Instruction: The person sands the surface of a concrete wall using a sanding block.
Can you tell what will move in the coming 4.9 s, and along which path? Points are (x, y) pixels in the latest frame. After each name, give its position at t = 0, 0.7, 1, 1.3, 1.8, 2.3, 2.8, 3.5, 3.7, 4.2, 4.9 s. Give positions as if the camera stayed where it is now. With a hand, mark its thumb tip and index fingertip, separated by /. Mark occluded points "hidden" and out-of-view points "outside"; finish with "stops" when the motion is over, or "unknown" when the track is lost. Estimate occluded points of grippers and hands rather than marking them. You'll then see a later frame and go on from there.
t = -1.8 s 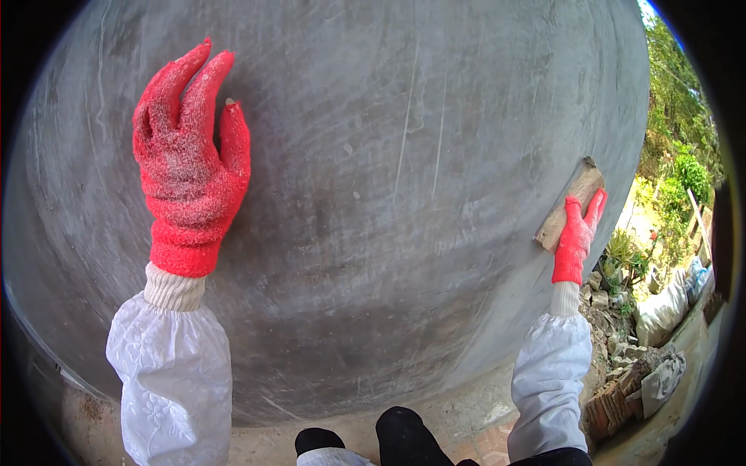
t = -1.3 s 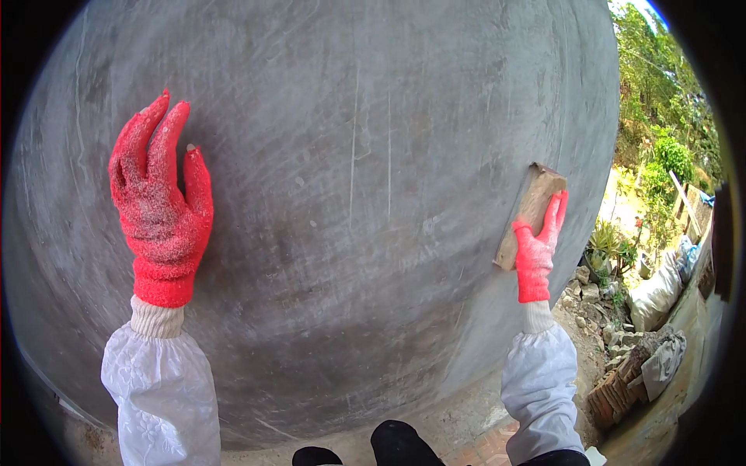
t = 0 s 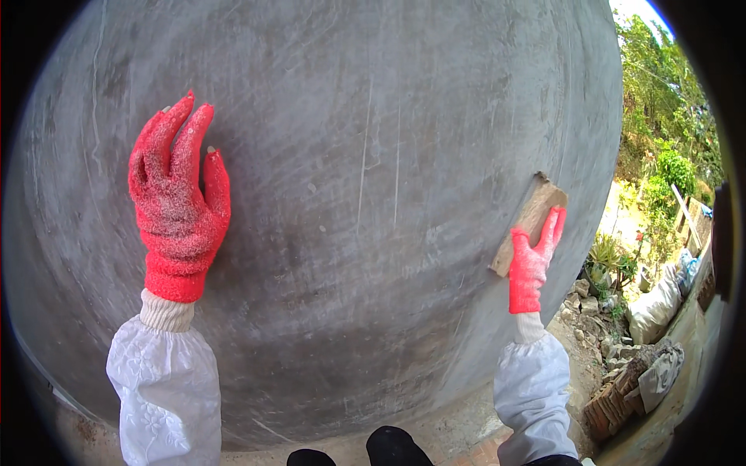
wooden sanding block: (528, 226) (441, 255) (548, 210) (387, 287) (452, 241) (497, 226) (547, 188) (542, 198) (573, 95) (562, 132) (543, 90)
right hand: (509, 237)/(550, 212) (455, 265)/(494, 226) (527, 211)/(564, 192) (408, 315)/(400, 283) (441, 280)/(465, 243) (473, 248)/(511, 213) (503, 232)/(544, 201) (509, 225)/(547, 190) (560, 95)/(586, 78) (547, 146)/(577, 120) (516, 104)/(554, 72)

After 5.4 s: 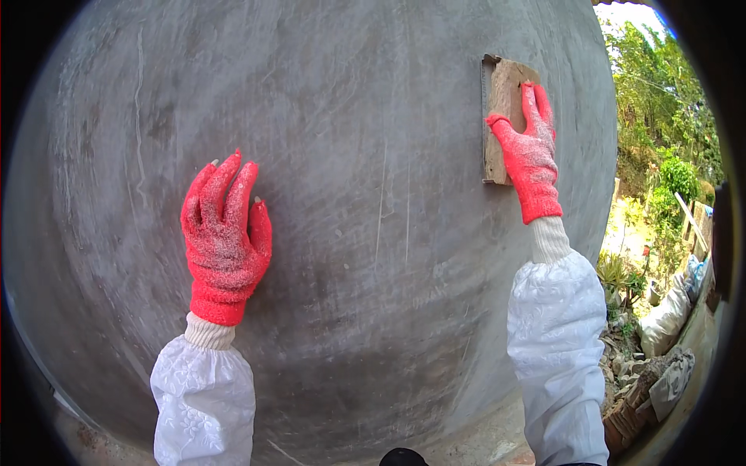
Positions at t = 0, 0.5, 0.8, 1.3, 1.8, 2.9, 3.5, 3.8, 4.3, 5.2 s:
wooden sanding block: (511, 121) (445, 154) (364, 318) (305, 261) (208, 238) (173, 363) (177, 346) (154, 320) (101, 229) (141, 322)
left hand: (242, 206)/(248, 165) (243, 252)/(245, 214) (264, 394)/(250, 371) (267, 428)/(251, 412) (263, 446)/(245, 432) (244, 464)/(217, 448) (250, 417)/(203, 402) (216, 349)/(159, 339) (134, 260)/(83, 239) (172, 342)/(126, 320)
right hand: (484, 136)/(522, 93) (416, 190)/(454, 126) (369, 336)/(357, 305) (319, 286)/(292, 231) (244, 272)/(197, 218) (187, 374)/(141, 355) (189, 377)/(149, 345) (178, 366)/(150, 325) (390, 265)/(380, 221) (417, 267)/(414, 233)

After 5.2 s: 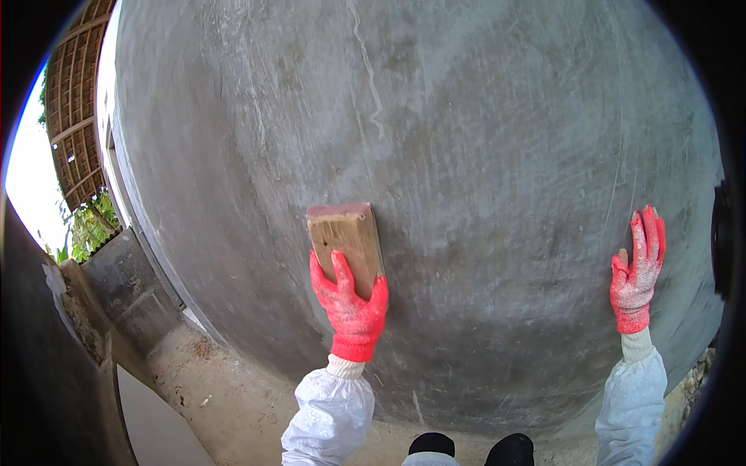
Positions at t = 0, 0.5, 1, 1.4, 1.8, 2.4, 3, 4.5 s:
wooden sanding block: (347, 253) (360, 282) (365, 293) (353, 269) (348, 191) (340, 244) (473, 284) (374, 339)
left hand: (375, 278)/(333, 248) (388, 302)/(351, 275) (389, 300)/(350, 271) (379, 279)/(335, 251) (380, 221)/(323, 189) (365, 264)/(318, 237) (490, 301)/(470, 266) (398, 347)/(361, 333)

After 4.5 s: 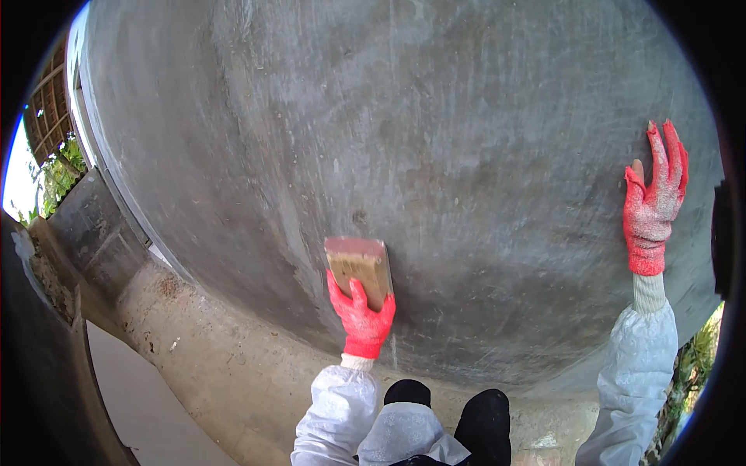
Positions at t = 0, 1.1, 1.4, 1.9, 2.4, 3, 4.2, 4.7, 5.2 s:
wooden sanding block: (360, 275) (374, 292) (355, 169) (397, 166) (443, 182) (501, 156) (613, 100) (667, 201) (709, 247)
left hand: (385, 285)/(347, 267) (396, 298)/(364, 286) (394, 214)/(350, 176) (431, 211)/(395, 172) (467, 227)/(449, 188) (520, 206)/(518, 158) (535, 272)/(539, 224) (509, 290)/(515, 250) (478, 258)/(480, 225)
right hand: (642, 161)/(650, 122) (635, 163)/(647, 127) (632, 168)/(644, 132) (629, 169)/(643, 134) (630, 168)/(643, 133) (626, 168)/(642, 134) (558, 184)/(637, 141) (623, 235)/(685, 224) unknown

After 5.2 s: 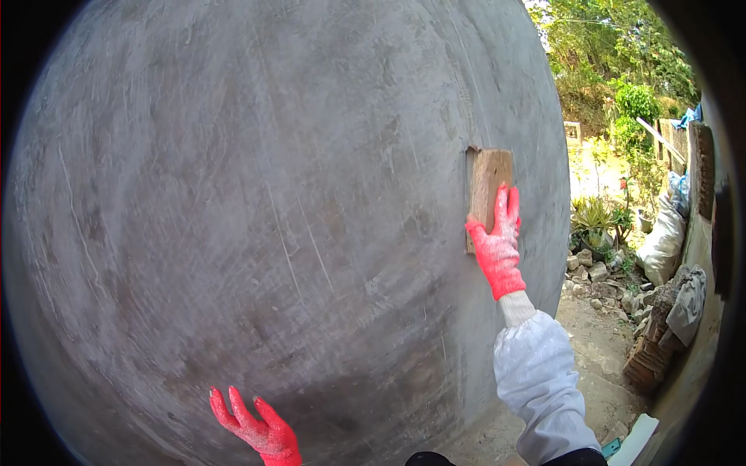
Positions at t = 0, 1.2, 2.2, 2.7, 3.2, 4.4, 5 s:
wooden sanding block: (488, 200) (477, 143) (430, 304) (427, 329) (388, 360) (304, 375) (225, 344)
left hand: (253, 405)/(228, 387) (246, 398)/(222, 384) (257, 391)/(232, 381) (254, 410)/(223, 398) (259, 445)/(223, 432) outside/(247, 457) outside/(249, 456)
right hand: (467, 223)/(505, 182) (462, 180)/(489, 132) (416, 341)/(438, 301) (413, 358)/(435, 321) (382, 385)/(390, 356) (313, 404)/(296, 377) (256, 389)/(229, 349)

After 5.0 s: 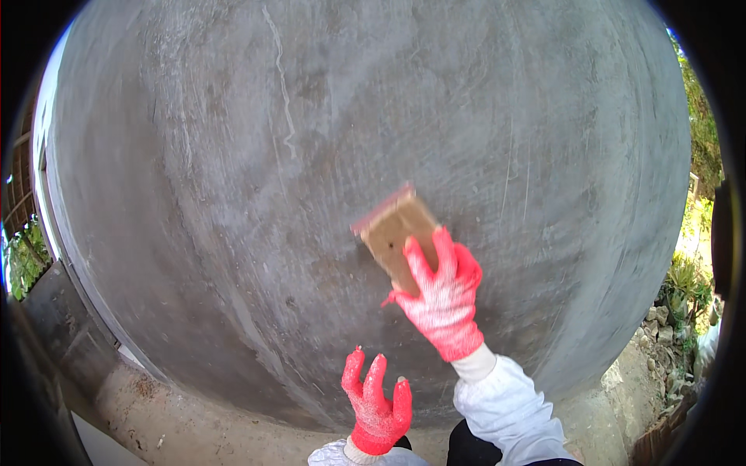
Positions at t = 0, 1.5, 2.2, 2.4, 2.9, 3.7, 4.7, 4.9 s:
wooden sanding block: (404, 241) (368, 315) (275, 288) (271, 281) (254, 271) (316, 360) (302, 350) (281, 320)
left hand: (400, 384)/(385, 359) (396, 333)/(383, 316) (305, 306)/(269, 292) (298, 303)/(262, 289) (285, 294)/(246, 279) (335, 366)/(302, 359) (323, 355)/(291, 347) (306, 330)/(271, 319)
right hand: (407, 296)/(417, 246) (482, 257)/(482, 235) (516, 192)/(520, 185) stops

